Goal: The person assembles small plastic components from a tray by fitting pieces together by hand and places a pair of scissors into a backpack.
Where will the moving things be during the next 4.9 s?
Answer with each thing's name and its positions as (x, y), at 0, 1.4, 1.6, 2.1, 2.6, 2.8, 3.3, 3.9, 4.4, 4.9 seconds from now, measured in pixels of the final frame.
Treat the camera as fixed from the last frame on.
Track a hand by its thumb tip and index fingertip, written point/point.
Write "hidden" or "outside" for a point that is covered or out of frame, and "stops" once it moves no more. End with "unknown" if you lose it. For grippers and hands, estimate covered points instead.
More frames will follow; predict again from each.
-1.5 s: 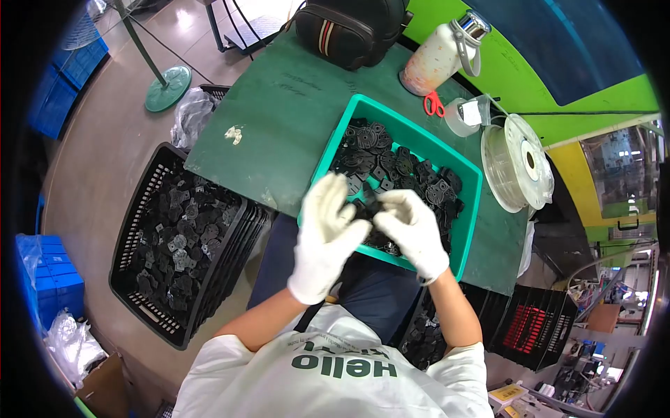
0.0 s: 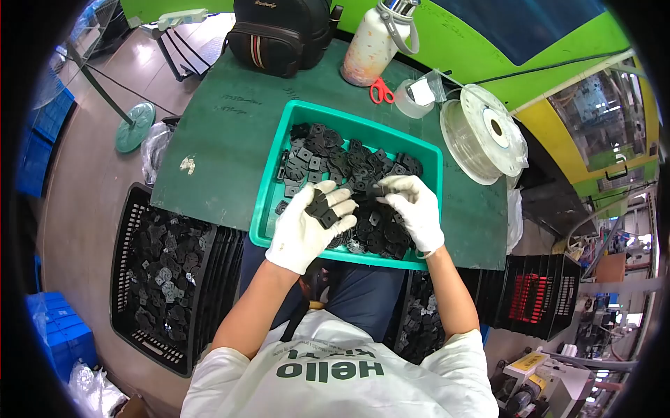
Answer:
bunch of black plastic parts: (320, 209) (304, 204) (306, 204) (329, 207) (310, 203) (312, 203) (311, 200) (332, 209) (349, 234) (354, 243)
bunch of black plastic parts: hidden hidden hidden hidden hidden hidden hidden (310, 155) (327, 179) (313, 177)
left hand: (304, 184)/(328, 183) (283, 185)/(300, 178) (284, 184)/(301, 178) (320, 191)/(329, 182) (315, 191)/(312, 182) (318, 192)/(314, 182) (318, 188)/(311, 178) (350, 220)/(351, 201) (363, 247)/(369, 228) (363, 253)/(371, 236)
right hand: (389, 198)/(386, 183) (403, 244)/(402, 239) (355, 198)/(348, 184) (339, 220)/(342, 203) (316, 167)/(300, 152) (329, 168)/(330, 154) (335, 184)/(335, 187) (323, 160)/(320, 150) (323, 166)/(326, 164) (307, 189)/(310, 168)

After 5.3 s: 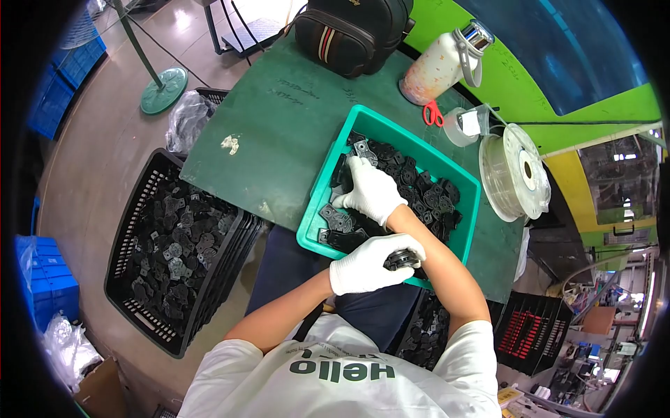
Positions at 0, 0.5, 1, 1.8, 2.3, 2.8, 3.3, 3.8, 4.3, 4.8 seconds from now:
bunch of black plastic parts: (401, 259) (400, 258) (400, 258) (198, 265) (186, 241) hidden hidden hidden hidden hidden
bunch of black plastic parts: (347, 181) (418, 214) hidden hidden hidden hidden hidden hidden hidden hidden
bunch of black plastic parts: hidden hidden hidden hidden (399, 185) (401, 207) (434, 209) (431, 229) (440, 229) hidden
bunch of black plastic parts: hidden hidden hidden hidden hidden hidden hidden (386, 194) (352, 195) hidden
left hand: (410, 273)/(418, 259) (409, 273)/(421, 259) (411, 274)/(420, 260) (213, 271)/(210, 255) (196, 245)/(180, 226) (340, 212)/(351, 201) (387, 229)/(372, 208) (394, 195)/(386, 190) (359, 203)/(362, 197) (326, 191)/(330, 189)
right hand: (337, 203)/(350, 166) (419, 200)/(416, 194) (435, 332)/(440, 331) (367, 200)/(358, 186) (400, 189)/(394, 180) (396, 214)/(402, 203) (429, 213)/(429, 205) (426, 232)/(423, 218) (431, 233)/(430, 224) (475, 348)/(467, 347)

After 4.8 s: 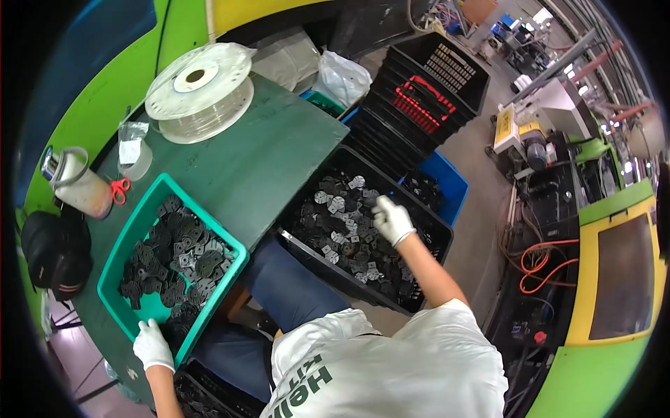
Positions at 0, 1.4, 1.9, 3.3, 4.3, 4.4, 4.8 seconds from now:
bunch of black plastic parts: hidden (157, 387) outside hidden hidden hidden hidden
bunch of black plastic parts: hidden hidden hidden (161, 246) (160, 270) (155, 267) (153, 271)
left hand: (151, 334)/(150, 329) (137, 385)/(150, 367) outside/(170, 406) (157, 329)/(156, 323) (145, 297)/(139, 279) (149, 299)/(140, 280) (156, 306)/(153, 286)
right hand: (383, 194)/(378, 202) (299, 264)/(300, 265) (214, 277)/(190, 262) (164, 242)/(159, 251) (164, 280)/(161, 275) (159, 280)/(155, 272) (154, 275)/(150, 269)

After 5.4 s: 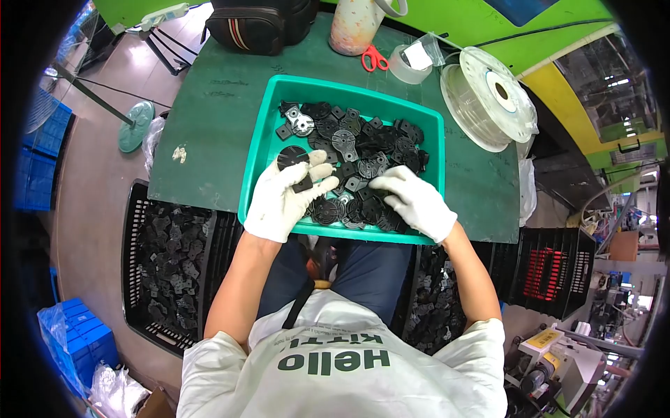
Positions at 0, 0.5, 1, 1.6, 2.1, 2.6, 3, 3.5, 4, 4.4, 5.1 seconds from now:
bunch of black plastic parts: (383, 193) (382, 205) (437, 278) hidden hidden hidden hidden hidden hidden hidden hidden
bunch of black plastic parts: (295, 166) (292, 174) (292, 180) (284, 185) (296, 186) (313, 173) (288, 153) (286, 179) (313, 177) (313, 173) (314, 163)
bunch of black plastic parts: hidden hidden hidden (367, 175) (348, 173) (355, 169) (353, 156) (321, 162) (352, 160) (371, 165) (370, 159)
left hand: (303, 166)/(308, 150) (297, 161)/(292, 144) (300, 157)/(299, 153) (276, 155)/(280, 153) (288, 153)/(293, 155) (328, 163)/(324, 160) (289, 148)/(290, 135) (286, 158)/(288, 154) (328, 163)/(328, 163) (337, 172)/(323, 156) (340, 155)/(337, 154)
right hand: (390, 199)/(378, 184) (381, 210)/(379, 198) (444, 268)/(432, 267) (365, 183)/(371, 169) (349, 176)/(354, 171) (351, 179)/(358, 163) (347, 167)/(341, 154) (329, 168)/(319, 150) (340, 165)/(332, 152) (370, 139)/(355, 140) (382, 130)/(355, 132)

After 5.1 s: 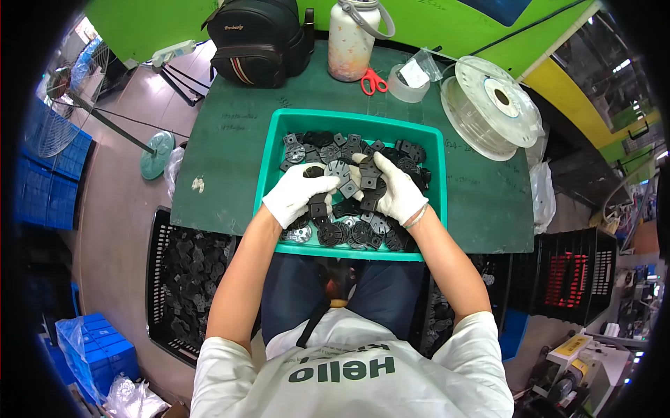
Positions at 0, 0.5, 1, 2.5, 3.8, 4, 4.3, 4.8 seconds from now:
bunch of black plastic parts: (315, 190) (321, 189) (331, 190) (307, 190) (317, 189) (320, 180) (283, 194) (203, 237)
bunch of black plastic parts: (371, 182) (365, 184) (457, 272) hidden hidden hidden hidden hidden
left hand: (338, 181)/(336, 180) (345, 179)/(338, 175) (317, 157)/(340, 172) (307, 171)/(308, 167) (314, 164)/(325, 162) (286, 159)/(327, 154) (247, 176)/(287, 157) (203, 247)/(207, 202)
right hand: (379, 153)/(355, 157) (366, 166)/(348, 160) (456, 282)/(445, 257) (413, 206)/(412, 200) (506, 330)/(507, 332) (517, 318)/(510, 313) (505, 252)/(500, 243) (376, 228)/(368, 225)

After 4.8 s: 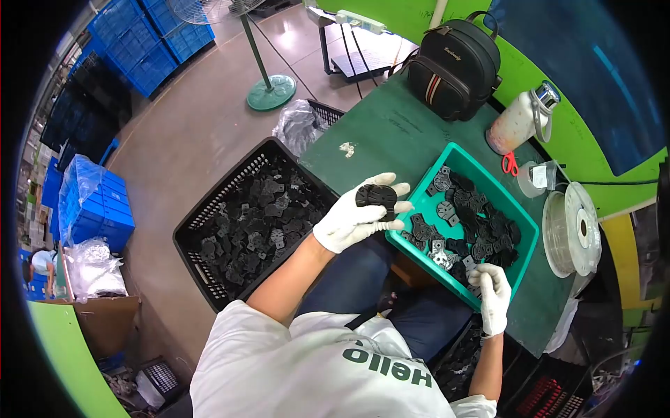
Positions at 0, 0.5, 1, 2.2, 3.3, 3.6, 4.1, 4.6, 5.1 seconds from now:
red-handled scissors: (510, 164) (510, 164) (510, 164) (509, 177) (468, 69) (456, 63) hidden hidden hidden
black backpack: (453, 70) (453, 70) (453, 70) (459, 68) (459, 66) (461, 64) (461, 67) (470, 72) (492, 72)
bunch of black plastic parts: (376, 201) (368, 200) (272, 227) hidden hidden hidden hidden hidden hidden
left hand: (381, 210)/(392, 176) (333, 171)/(378, 171) (279, 219)/(276, 210) (496, 70)/(489, 70) (460, 85)/(456, 72) (461, 81)/(458, 68) (439, 29)/(438, 24) (460, 18)/(456, 23) (454, 107)/(457, 103)
right hand: (484, 273)/(480, 268) (471, 268)/(465, 264) (526, 192)/(522, 190) (508, 191)/(514, 184) (479, 76)/(482, 79) (467, 63)/(465, 63) (490, 88)/(492, 87) (471, 37)/(472, 40) (491, 242)/(493, 237)

